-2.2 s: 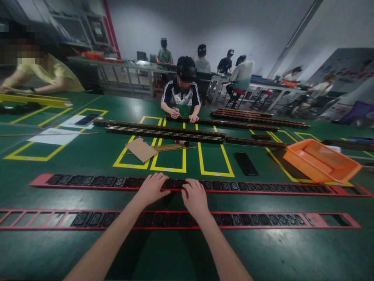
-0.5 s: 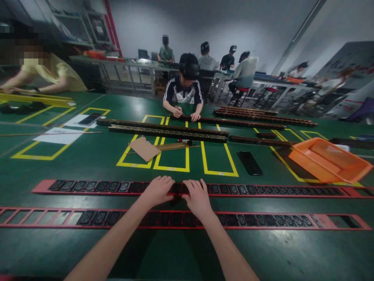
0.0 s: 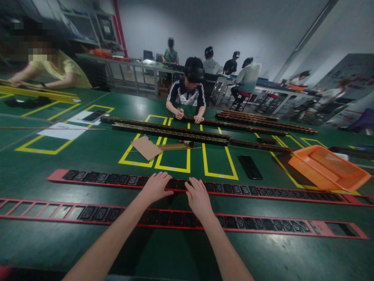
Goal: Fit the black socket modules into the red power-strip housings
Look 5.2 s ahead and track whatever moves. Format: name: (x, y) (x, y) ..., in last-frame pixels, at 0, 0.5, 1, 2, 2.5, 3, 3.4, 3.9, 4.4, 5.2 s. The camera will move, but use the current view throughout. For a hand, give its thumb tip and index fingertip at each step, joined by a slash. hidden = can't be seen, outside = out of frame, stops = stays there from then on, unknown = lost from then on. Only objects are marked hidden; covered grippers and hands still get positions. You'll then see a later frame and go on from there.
long red power-strip housing filled with black sockets: (210, 188) (211, 188) (211, 187) (213, 190) (214, 191) (218, 188) (221, 188) (220, 188) (221, 189) (221, 192)

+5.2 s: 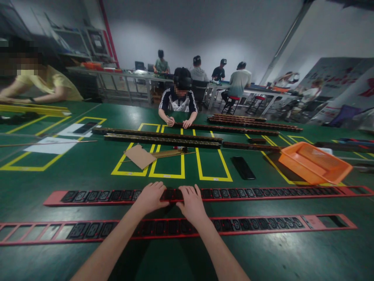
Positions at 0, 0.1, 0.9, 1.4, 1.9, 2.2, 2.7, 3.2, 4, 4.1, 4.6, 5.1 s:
long red power-strip housing filled with black sockets: (215, 194) (216, 194) (220, 190) (221, 190) (223, 190) (223, 191) (224, 192) (226, 191) (226, 191) (225, 191) (226, 194) (232, 193)
left hand: (166, 202)/(165, 194) (167, 203)/(166, 193) (165, 198)/(162, 188) (165, 197)/(161, 188) (165, 197)/(162, 188) (164, 197)/(161, 189) (168, 198)/(168, 190) (164, 197)/(161, 186) (164, 196)/(161, 188) (164, 196)/(161, 187) (167, 201)/(164, 194) (167, 199)/(167, 188)
right hand: (179, 202)/(178, 190) (181, 200)/(178, 189) (183, 197)/(177, 193) (182, 196)/(178, 192) (182, 196)/(178, 193) (182, 197)/(178, 193) (182, 199)/(176, 193) (181, 200)/(175, 192) (181, 200)/(175, 193) (181, 200)/(175, 193) (180, 201)/(176, 190) (185, 198)/(182, 185)

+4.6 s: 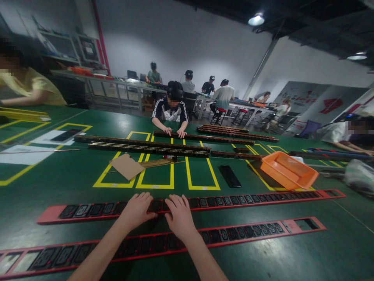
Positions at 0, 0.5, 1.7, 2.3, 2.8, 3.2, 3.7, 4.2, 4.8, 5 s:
long red power-strip housing filled with black sockets: (214, 202) (219, 201) (221, 200) (221, 199) (220, 198) (221, 200) (223, 200) stops
left hand: (154, 213)/(151, 205) (154, 211)/(154, 199) (152, 209)/(153, 199) (152, 210)/(153, 199) (152, 209)/(153, 199) (151, 210)/(152, 202) (155, 208)/(157, 196) (153, 210)/(149, 200) stops
right hand: (168, 212)/(164, 200) (174, 209)/(170, 195) (171, 208)/(167, 204) (171, 207)/(166, 205) (170, 208)/(167, 205) (168, 212)/(162, 210) (167, 212)/(161, 203) stops

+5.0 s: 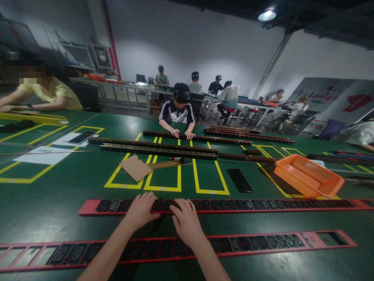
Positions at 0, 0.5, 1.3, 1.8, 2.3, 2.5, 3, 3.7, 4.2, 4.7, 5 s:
long red power-strip housing filled with black sockets: (234, 205) (234, 209) (239, 205) (239, 206) (239, 205) (239, 208) (247, 207) (247, 207) (248, 207) (248, 206) (249, 209)
left hand: (157, 214)/(157, 203) (158, 219)/(158, 209) (160, 214)/(157, 204) (158, 214)/(156, 204) (156, 214)/(156, 205) (157, 219)/(157, 209) (163, 218)/(163, 206) (161, 216)/(158, 206) (161, 216)/(158, 205) (161, 215)/(158, 205) (160, 223)/(158, 212)
right hand: (176, 216)/(169, 208) (176, 218)/(170, 214) (174, 221)/(167, 208) (174, 220)/(167, 208) (174, 220)/(167, 208) (174, 219)/(168, 206) (176, 216)/(174, 200) (178, 213)/(171, 209) (177, 214)/(170, 210) (177, 217)/(170, 211) (172, 221)/(169, 207)

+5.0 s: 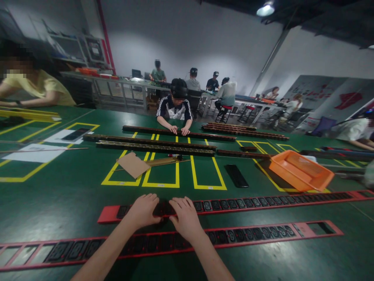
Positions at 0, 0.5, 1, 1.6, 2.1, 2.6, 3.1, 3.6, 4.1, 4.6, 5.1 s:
long red power-strip housing filled with black sockets: (247, 203) (248, 202) (251, 205) (247, 209) (246, 204) (258, 206) (267, 206) (270, 205) (269, 204) (267, 203) (266, 202)
left hand: (159, 217)/(158, 207) (162, 216)/(161, 202) (158, 219)/(160, 206) (158, 218)/(159, 208) (161, 210)/(160, 201) (172, 212)/(170, 201) (135, 213)/(138, 201) (141, 212)/(140, 197) stops
right hand: (172, 215)/(169, 202) (174, 212)/(172, 200) (170, 221)/(175, 205) (168, 221)/(176, 206) (171, 215)/(176, 199) (184, 214)/(186, 198) (190, 213)/(189, 198) (194, 211)/(188, 206) (193, 210)/(187, 207) (189, 206)/(188, 209) (183, 212)/(178, 204)

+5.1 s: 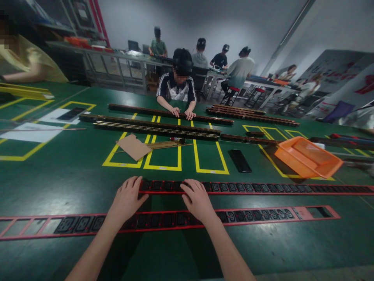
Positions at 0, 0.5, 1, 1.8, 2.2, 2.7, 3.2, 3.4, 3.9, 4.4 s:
right hand: (185, 194)/(180, 186) (185, 194)/(179, 188) (185, 194)/(179, 188) (171, 198)/(168, 188) (172, 197)/(168, 188) (172, 198)/(169, 188) (172, 198)/(169, 188) (172, 198)/(169, 188) (166, 197)/(163, 187) (163, 200)/(159, 187)

